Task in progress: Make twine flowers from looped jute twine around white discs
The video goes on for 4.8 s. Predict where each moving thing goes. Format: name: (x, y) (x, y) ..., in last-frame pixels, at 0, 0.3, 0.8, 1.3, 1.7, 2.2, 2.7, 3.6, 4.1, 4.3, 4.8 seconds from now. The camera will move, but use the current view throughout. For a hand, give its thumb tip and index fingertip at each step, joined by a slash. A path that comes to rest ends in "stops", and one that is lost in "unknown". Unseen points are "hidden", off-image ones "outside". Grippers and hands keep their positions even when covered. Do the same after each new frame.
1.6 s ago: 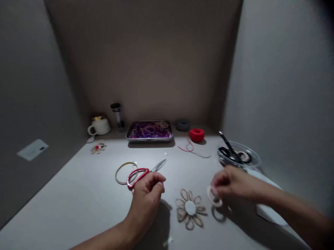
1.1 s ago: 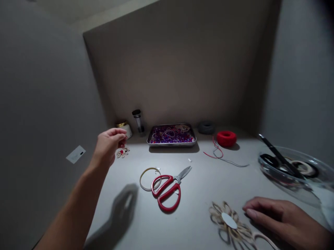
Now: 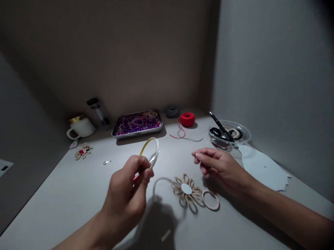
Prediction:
thin roll of double-sided tape: (149, 156) (167, 141) (170, 161) (171, 165) (174, 165) (170, 163) (175, 162) (175, 163) (175, 162) (175, 162) (173, 158)
left hand: (149, 172)/(150, 177) (162, 157)/(164, 165) (169, 175)/(172, 185) (174, 177)/(179, 184) (174, 175)/(181, 181) (179, 178)/(185, 184) (177, 175)/(180, 183) (177, 172)/(181, 177) (176, 170)/(179, 178) (177, 170)/(180, 178) (169, 175)/(179, 172)
right hand: (195, 153)/(193, 156) (174, 129)/(171, 139) (174, 155)/(180, 162) (178, 161)/(179, 173) (179, 156)/(180, 167) (179, 167)/(181, 172) (185, 158)/(190, 166) (178, 165)/(180, 173) (182, 160)/(187, 166) (180, 164)/(183, 171) (186, 155)/(183, 160)

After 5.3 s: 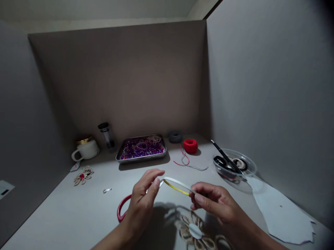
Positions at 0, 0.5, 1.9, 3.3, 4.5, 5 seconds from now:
thin roll of double-sided tape: (177, 186) (181, 202) (182, 201) (186, 207) (185, 202) (185, 205)
left hand: (160, 180)/(166, 177) (176, 199)/(181, 208) (166, 208)/(179, 211) (182, 212)/(185, 216) (175, 209)/(179, 217) (175, 211)/(180, 218)
right hand: (193, 195)/(190, 200) (186, 200)/(186, 212) (193, 192)/(195, 205) (190, 196)/(192, 213) (189, 196)/(187, 202) (188, 198)/(193, 209)

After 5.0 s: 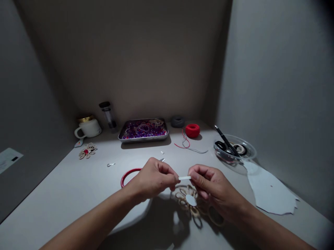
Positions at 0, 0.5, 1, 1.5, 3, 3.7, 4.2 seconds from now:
left hand: (174, 182)/(178, 188) (170, 182)/(178, 185) (177, 182)/(180, 188) (173, 182)/(181, 183) (179, 185)/(180, 189) (175, 184)/(181, 187) (177, 187)/(182, 196)
right hand: (188, 172)/(190, 182) (192, 170)/(193, 180) (186, 177)/(185, 180) (194, 170)/(196, 179) (184, 180)/(186, 186) (187, 175)/(186, 187) (189, 189)/(184, 191)

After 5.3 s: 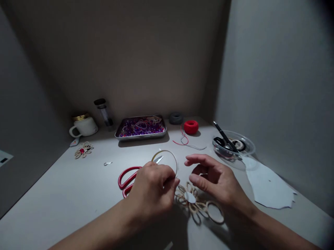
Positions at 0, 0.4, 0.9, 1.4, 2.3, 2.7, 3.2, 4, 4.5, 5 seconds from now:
thin roll of double-sided tape: (164, 165) (168, 169) (174, 176) (152, 153) (160, 166) stops
jute twine flower with white disc: (190, 198) (190, 198) (190, 198) (190, 198) (194, 197) (191, 186) (192, 187) (194, 188) (194, 186) (196, 191)
short strip of white tape: hidden hidden hidden (203, 165) (195, 173) (194, 184) (192, 187) (194, 187) (193, 186) (195, 190)
left hand: (175, 180)/(170, 192) (178, 185)/(178, 192) (179, 186)/(184, 199) (161, 159)/(161, 173) (190, 196)/(183, 175) (187, 183)/(175, 170) (189, 184)/(180, 175) (194, 190)/(183, 175) (190, 187)/(181, 173) (194, 191)/(183, 174)
right hand: (190, 174)/(187, 160) (189, 178)/(189, 184) (190, 181)/(191, 190) (208, 167)/(208, 176) (197, 181)/(195, 176) (195, 189)/(199, 195) (192, 188)/(195, 196) (197, 190)/(197, 196) (199, 186)/(212, 192) (200, 189)/(203, 171)

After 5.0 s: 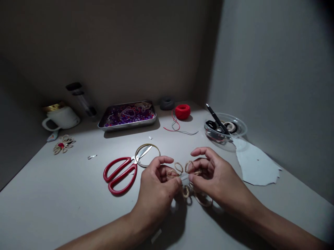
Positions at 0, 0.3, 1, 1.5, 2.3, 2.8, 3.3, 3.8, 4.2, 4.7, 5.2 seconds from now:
left hand: (182, 179)/(171, 162) (183, 179)/(171, 162) (184, 180)/(174, 165) (179, 175)/(170, 163) (177, 177)/(180, 180) (179, 178)/(180, 186) stops
right hand: (189, 176)/(193, 157) (189, 176)/(191, 157) (188, 179)/(189, 160) (188, 175)/(189, 156) (187, 177)/(190, 160) (185, 180)/(188, 165) (185, 180)/(189, 165) stops

